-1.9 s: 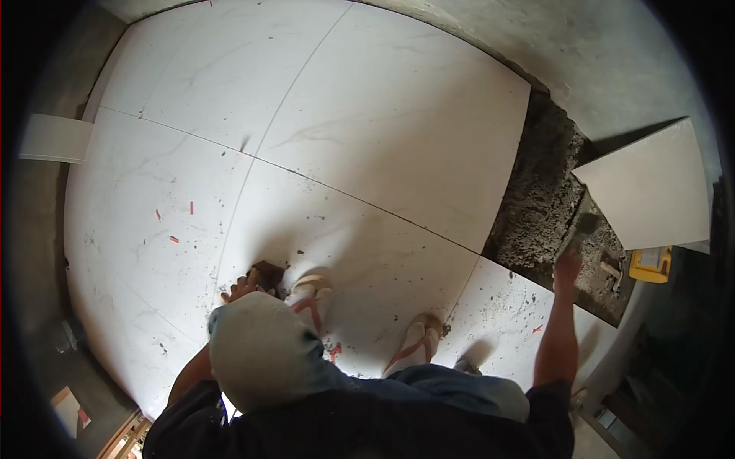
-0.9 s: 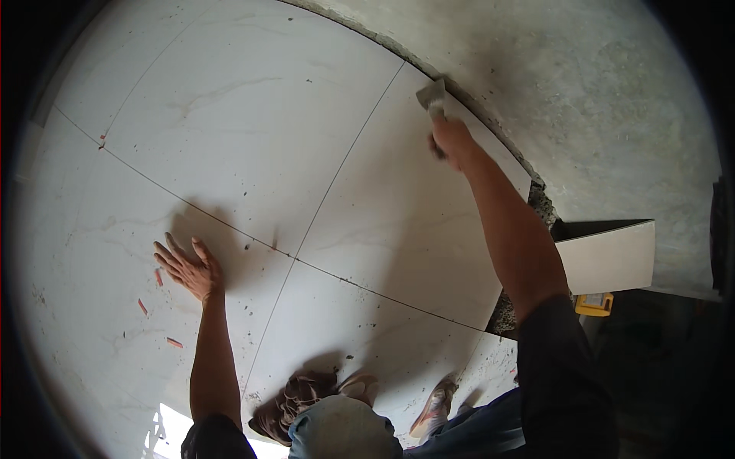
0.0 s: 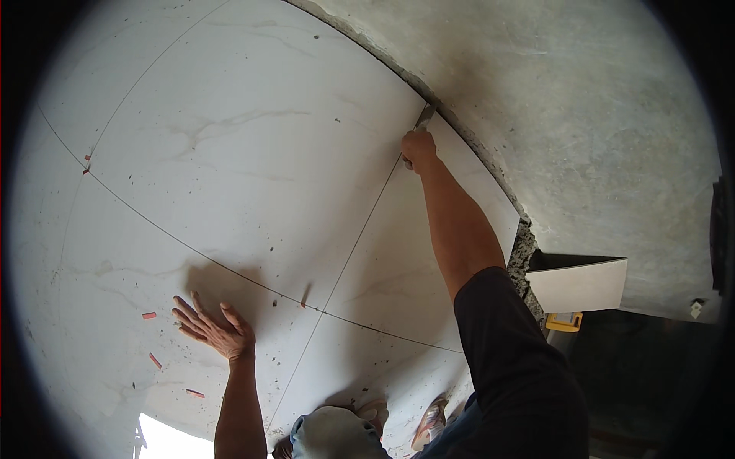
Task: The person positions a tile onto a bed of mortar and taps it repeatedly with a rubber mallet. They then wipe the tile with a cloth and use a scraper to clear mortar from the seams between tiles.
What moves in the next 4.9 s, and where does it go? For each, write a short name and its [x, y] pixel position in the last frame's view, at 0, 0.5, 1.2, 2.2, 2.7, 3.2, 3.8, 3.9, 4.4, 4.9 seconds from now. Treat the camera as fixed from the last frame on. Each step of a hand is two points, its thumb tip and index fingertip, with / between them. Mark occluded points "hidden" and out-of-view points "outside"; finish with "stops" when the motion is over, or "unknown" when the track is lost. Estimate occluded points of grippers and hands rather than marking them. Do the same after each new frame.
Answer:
metal scraper: [423, 122] [418, 115] [344, 258] [326, 335] [380, 372] [267, 434] [244, 431] stops
left hand: [223, 304]/[188, 293] [225, 304]/[191, 293] [222, 299]/[188, 289] [218, 292]/[185, 282] [208, 290]/[175, 283] [305, 450]/[288, 443] [213, 321]/[182, 319] [203, 313]/[173, 314] [198, 307]/[168, 304] [310, 357]/[282, 337]
right hand: [402, 147]/[403, 150] [415, 131]/[413, 136] [349, 274]/[348, 287] [320, 332]/[319, 335] [378, 350]/[373, 348] [291, 424]/[274, 405] [378, 171]/[398, 143] [355, 148]/[377, 122] [490, 344]/[497, 339] [448, 423]/[451, 427]

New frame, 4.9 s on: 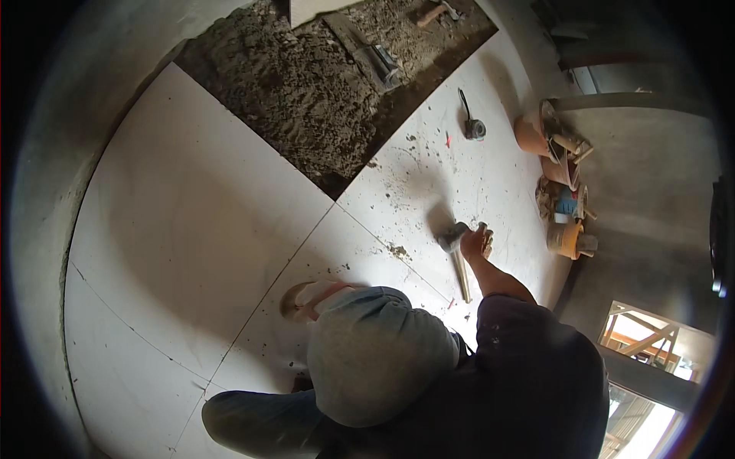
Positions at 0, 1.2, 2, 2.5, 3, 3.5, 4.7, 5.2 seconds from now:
rubber mallet with wooden handle: [457, 252] [289, 82] [296, 79] [302, 85] [233, 14] [117, 158] [152, 117] [170, 138]
left hand: [252, 380]/[242, 378] [178, 262]/[153, 268] [179, 272]/[153, 281] [178, 275]/[153, 283] [162, 273]/[136, 281] [129, 260]/[109, 273] stops
right hand: [469, 234]/[481, 227] [289, 82]/[296, 100] [301, 81]/[307, 93] [308, 81]/[316, 89] [225, 37]/[229, 47] [132, 200]/[154, 205] [163, 157]/[185, 167] [172, 147]/[197, 159]

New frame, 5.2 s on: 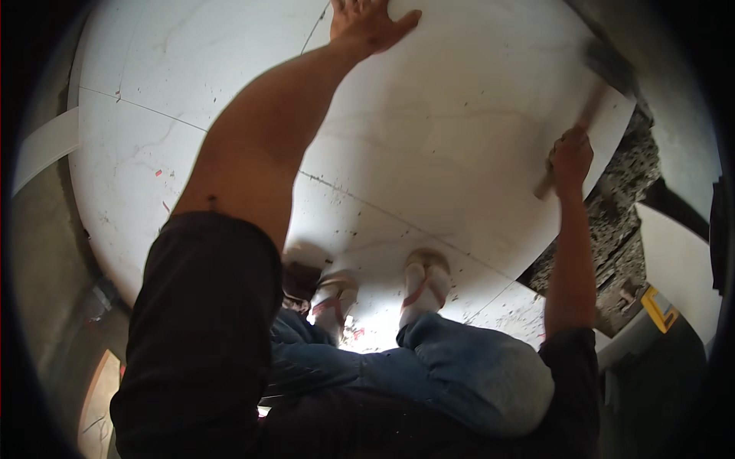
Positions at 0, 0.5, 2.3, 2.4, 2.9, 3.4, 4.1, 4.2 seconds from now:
rubber mallet with wooden handle: [591, 106] [565, 123] [630, 170] [571, 135] [593, 125] [613, 148] [631, 158] [635, 164]
left hand: [415, 12]/outside [394, 71]/[386, 24] [480, 244]/[498, 205] [482, 228]/[497, 186] unknown
right hand: [592, 118]/[569, 136] [574, 144]/[564, 155] [571, 178]/[579, 176] [576, 173]/[579, 170] [563, 160]/[567, 161] [567, 178]/[566, 179] [567, 179]/[573, 176] [565, 179]/[574, 176]

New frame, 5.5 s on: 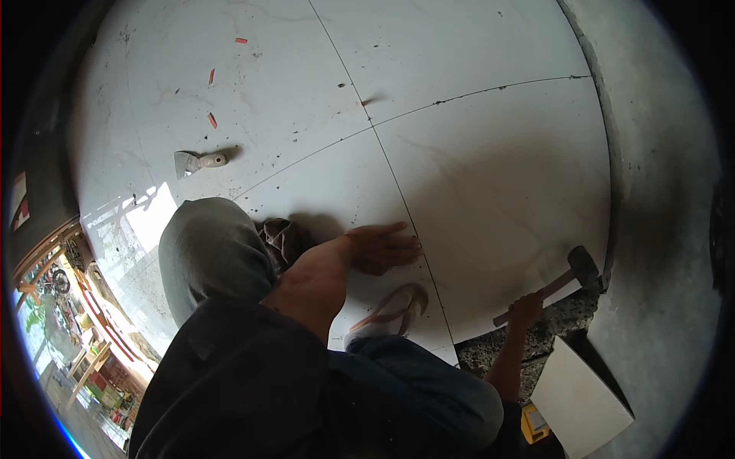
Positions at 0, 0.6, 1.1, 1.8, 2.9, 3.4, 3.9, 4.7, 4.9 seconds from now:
rubber mallet with wooden handle: [563, 280] [557, 265] [548, 256] [552, 264] [581, 266] [572, 276] [547, 298] [507, 288] [506, 297]
left hand: [391, 263]/[415, 256] [367, 157]/[358, 122] [241, 322]/[210, 289] [599, 132]/[596, 121] [591, 131]/[595, 120] [587, 84]/[590, 77] unknown
right hand: [538, 291]/[529, 292] [541, 270]/[527, 275] [531, 268]/[521, 268] [532, 270]/[522, 276] [567, 275]/[549, 278] [562, 278]/[544, 288] [533, 303]/[515, 315] [493, 314]/[485, 318] [489, 313]/[482, 314]

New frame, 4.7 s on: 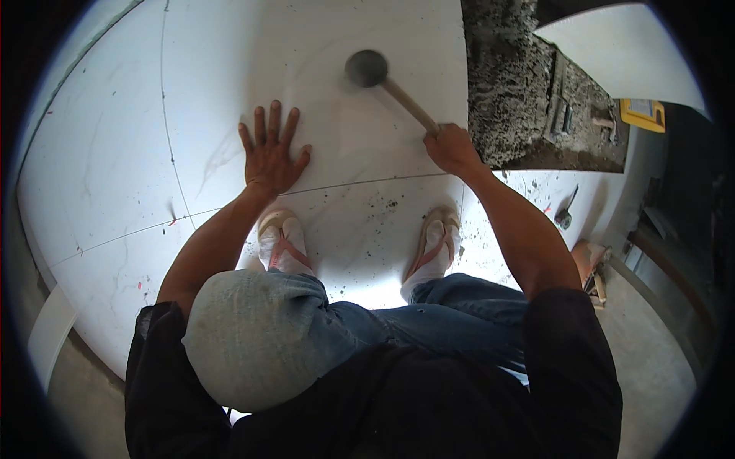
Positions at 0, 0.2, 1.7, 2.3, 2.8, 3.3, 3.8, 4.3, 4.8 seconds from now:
rubber mallet with wooden handle: [396, 92] [412, 94] [444, 39] [437, 53] [443, 51] [501, 79] [469, 66] [460, 76] [528, 71]
right hand: [424, 120]/[432, 129] [422, 124]/[427, 131] [474, 93]/[473, 100] [458, 98]/[457, 111] [460, 96]/[459, 116] [466, 97]/[469, 109] [469, 92]/[473, 102] [466, 103]/[473, 115] [512, 103]/[506, 111]

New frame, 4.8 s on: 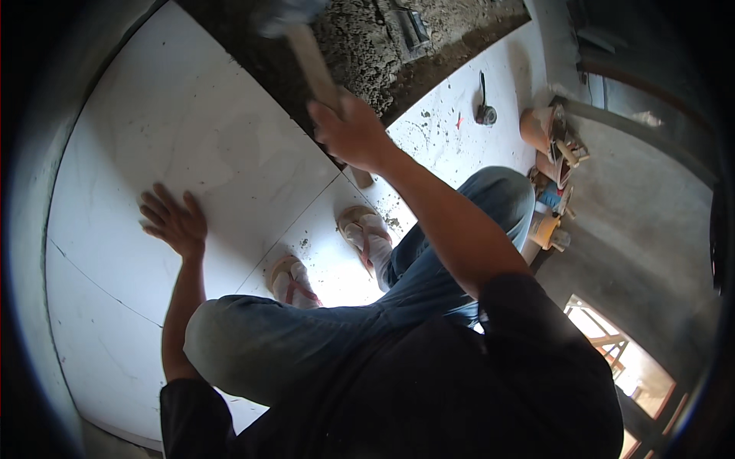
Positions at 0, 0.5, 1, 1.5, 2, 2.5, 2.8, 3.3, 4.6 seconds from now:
rubber mallet with wooden handle: [307, 52] [373, 125] [348, 149] [305, 175] [310, 93] [258, 65] [241, 88] [264, 103] [280, 98]
left hand: [181, 191]/[150, 183] [178, 200]/[146, 193] [178, 200]/[148, 193] [229, 175]/[210, 138] [170, 134]/[140, 133] [162, 149]/[131, 160] [160, 145]/[130, 156] [61, 235]/[66, 270] [192, 305]/[185, 331]
right hand: [310, 108]/[319, 107] [374, 153]/[370, 179] [355, 171]/[358, 195] [327, 215]/[341, 232] [322, 157]/[329, 157] [257, 113]/[269, 122] [264, 118]/[278, 124] [285, 144]/[297, 151] [312, 142]/[323, 142]

